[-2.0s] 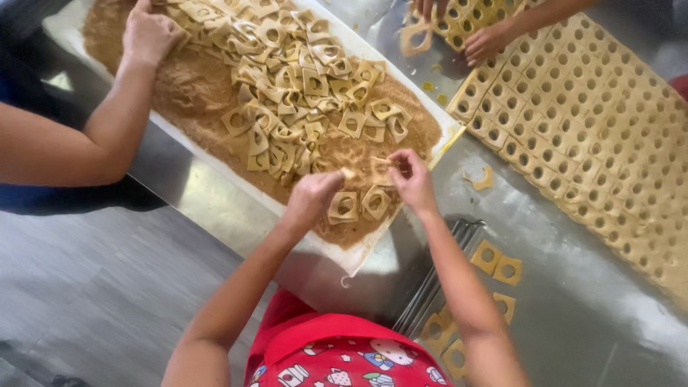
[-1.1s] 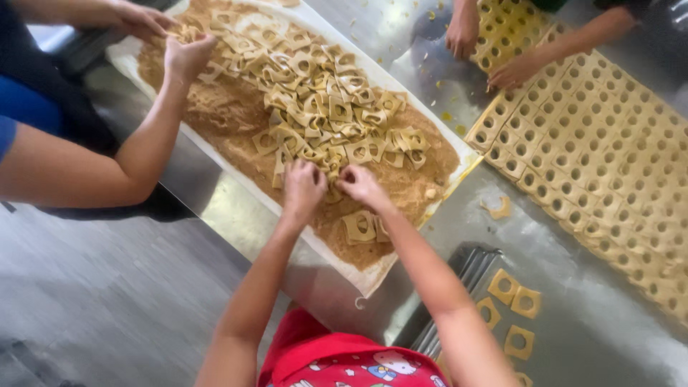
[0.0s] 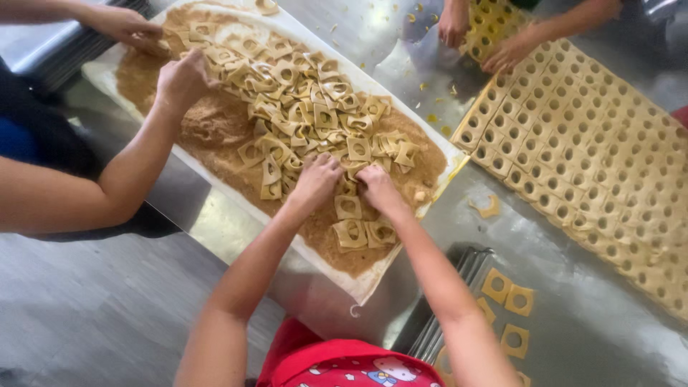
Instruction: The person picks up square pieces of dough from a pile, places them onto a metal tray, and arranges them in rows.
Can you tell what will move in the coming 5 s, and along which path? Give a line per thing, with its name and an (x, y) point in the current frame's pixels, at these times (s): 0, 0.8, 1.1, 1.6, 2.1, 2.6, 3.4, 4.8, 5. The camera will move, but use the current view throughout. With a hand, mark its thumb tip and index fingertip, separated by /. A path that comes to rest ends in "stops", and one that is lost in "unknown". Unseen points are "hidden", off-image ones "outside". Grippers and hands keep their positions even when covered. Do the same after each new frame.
left hand: (339, 178)/(342, 168) (323, 188)/(334, 176) (327, 181)/(330, 166) (340, 175)/(343, 172) (339, 180)/(344, 179) (339, 174)/(344, 177) (356, 216)/(365, 193) (315, 197)/(310, 176) (319, 195)/(318, 171)
right hand: (361, 181)/(357, 175) (341, 186)/(343, 180) (355, 173)/(359, 167) (383, 166)/(384, 164) (404, 185)/(406, 175) (378, 180)/(376, 173) (408, 183)/(410, 176) (349, 197)/(348, 187) (383, 184)/(382, 174)

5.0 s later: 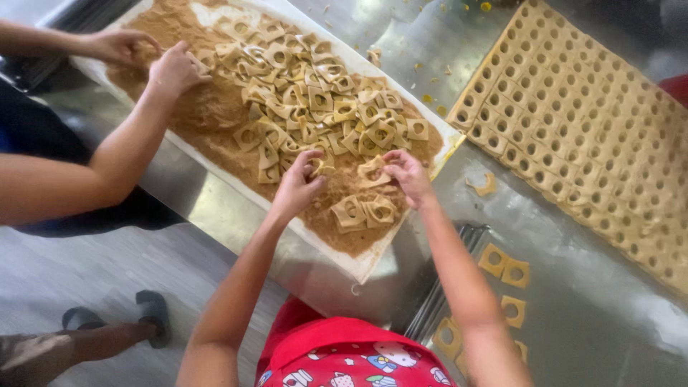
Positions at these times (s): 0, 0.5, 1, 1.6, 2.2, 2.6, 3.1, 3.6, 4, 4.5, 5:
stack of square dough pieces: (348, 213) (347, 206) (345, 208) (397, 215) (577, 330) (593, 327) (589, 356) (586, 368) outside outside outside
stack of square dough pieces: (378, 211) (377, 207) (378, 208) (476, 263) (628, 368) (622, 361) outside outside outside outside outside
left hand: (322, 179)/(320, 155) (348, 232)/(360, 211) (348, 238)/(356, 209) (389, 198)/(397, 188) (567, 319)/(569, 295) (572, 320)/(578, 290) (569, 358)/(572, 325) (567, 362)/(577, 336) outside/(588, 378) outside/(627, 386) outside
right hand: (384, 167)/(383, 157) (372, 228)/(366, 218) (373, 223)/(365, 209) (490, 262)/(493, 240) (619, 361)/(627, 347) (607, 344)/(616, 333) (613, 377)/(625, 366) (603, 383)/(619, 377) outside outside outside

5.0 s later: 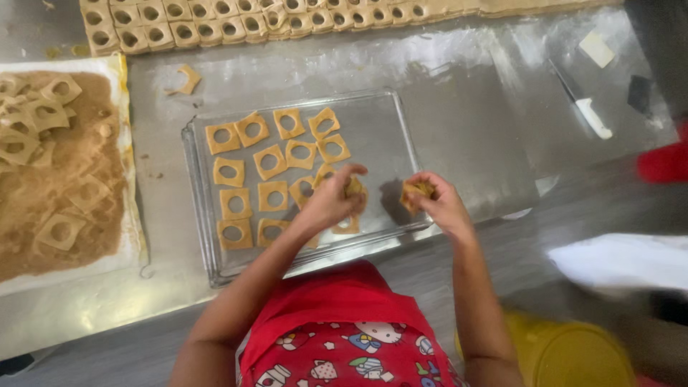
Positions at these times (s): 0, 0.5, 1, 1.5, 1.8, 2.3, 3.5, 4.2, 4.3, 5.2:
stack of square dough pieces: (354, 188) (369, 182) (340, 171) (343, 162) (345, 170) hidden hidden hidden hidden hidden
stack of square dough pieces: (416, 195) (410, 181) (389, 183) (371, 153) (351, 124) (335, 132) hidden hidden hidden hidden
left hand: (361, 198)/(364, 171) (371, 180)/(376, 172) (342, 167)/(338, 163) (341, 158)/(349, 145) (376, 191)/(374, 176) (304, 147)/(317, 133) (366, 226)/(362, 216) (355, 215)/(351, 210) (353, 221)/(352, 213) (314, 227)/(295, 207)
right hand: (409, 195)/(408, 182) (414, 169)/(404, 168) (396, 177)/(389, 171) (378, 136)/(371, 128) (356, 116)/(347, 108) (340, 128)/(331, 118) (393, 209)/(395, 201) (385, 220)/(381, 211) (381, 225)/(380, 214) (322, 187)/(306, 184)

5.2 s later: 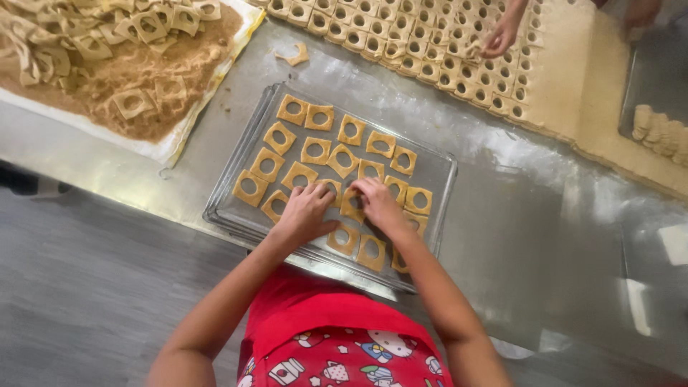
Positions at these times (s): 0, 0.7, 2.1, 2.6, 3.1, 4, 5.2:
square dough piece with hole: (132, 103) (132, 103) (125, 80) (137, 98) (135, 96) (140, 88) (216, 152)
square dough piece with hole: hidden hidden (172, 58) (161, 68) (161, 75) (237, 94) (349, 139)
left hand: (337, 225)/(332, 199) (319, 171)/(325, 159) (123, 90)/(124, 92) (121, 85)/(119, 85) (100, 79)/(102, 65) (123, 96)/(130, 87) (205, 133)/(210, 134)
right hand: (364, 197)/(352, 186) (356, 156)/(357, 149) (166, 63)/(160, 50) (160, 74)/(153, 62) (173, 55)/(170, 42) (240, 86)/(245, 74) (352, 133)/(347, 123)

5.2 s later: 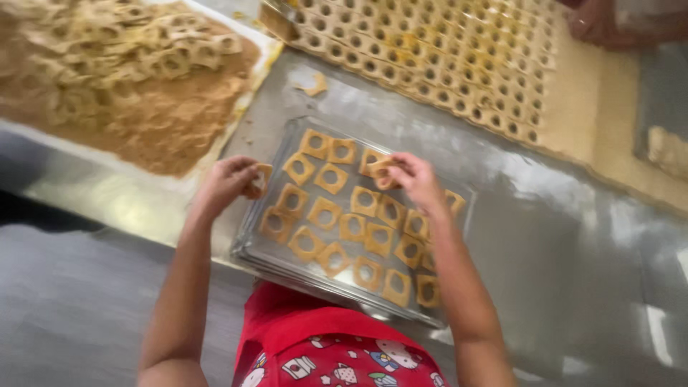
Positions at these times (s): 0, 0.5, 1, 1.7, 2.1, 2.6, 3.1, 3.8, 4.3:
metal baking tray: (357, 220) (357, 220) (357, 220) (366, 207) (372, 210) (458, 265) (570, 300) (309, 99) (309, 99)
square dough piece with hole: (258, 180) (153, 128) stops
square dough piece with hole: (384, 172) (194, 125) stops
left hand: (256, 168)/(259, 167) (175, 134)/(177, 125) (256, 201)/(260, 182) (255, 206)/(252, 200) (262, 209)/(266, 196) (354, 215)/(362, 206) (499, 201)/(489, 200) (460, 209)/(474, 205) (215, 164)/(220, 157)
right hand: (391, 169)/(385, 160) (218, 129)/(220, 123) (437, 262)/(449, 253) (453, 301)/(463, 298) (451, 314)/(454, 311) outside/(478, 386) outside (476, 342)/(499, 354) (281, 166)/(279, 156)

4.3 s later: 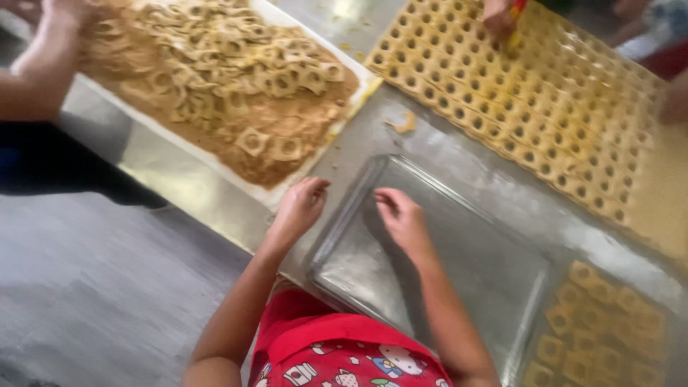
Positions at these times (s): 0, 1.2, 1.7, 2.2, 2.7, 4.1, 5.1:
left hand: (323, 191)/(328, 184) (272, 90)/(264, 76) (259, 91)/(260, 82) (271, 111)/(269, 113) (274, 79)/(275, 63) (276, 93)/(277, 99) (256, 105)/(262, 96)
right hand: (381, 202)/(380, 193) (287, 89)/(282, 79) (295, 104)/(293, 96) (291, 115)/(290, 113) (283, 108)/(281, 106) (326, 90)/(322, 86) (320, 110)/(318, 102)

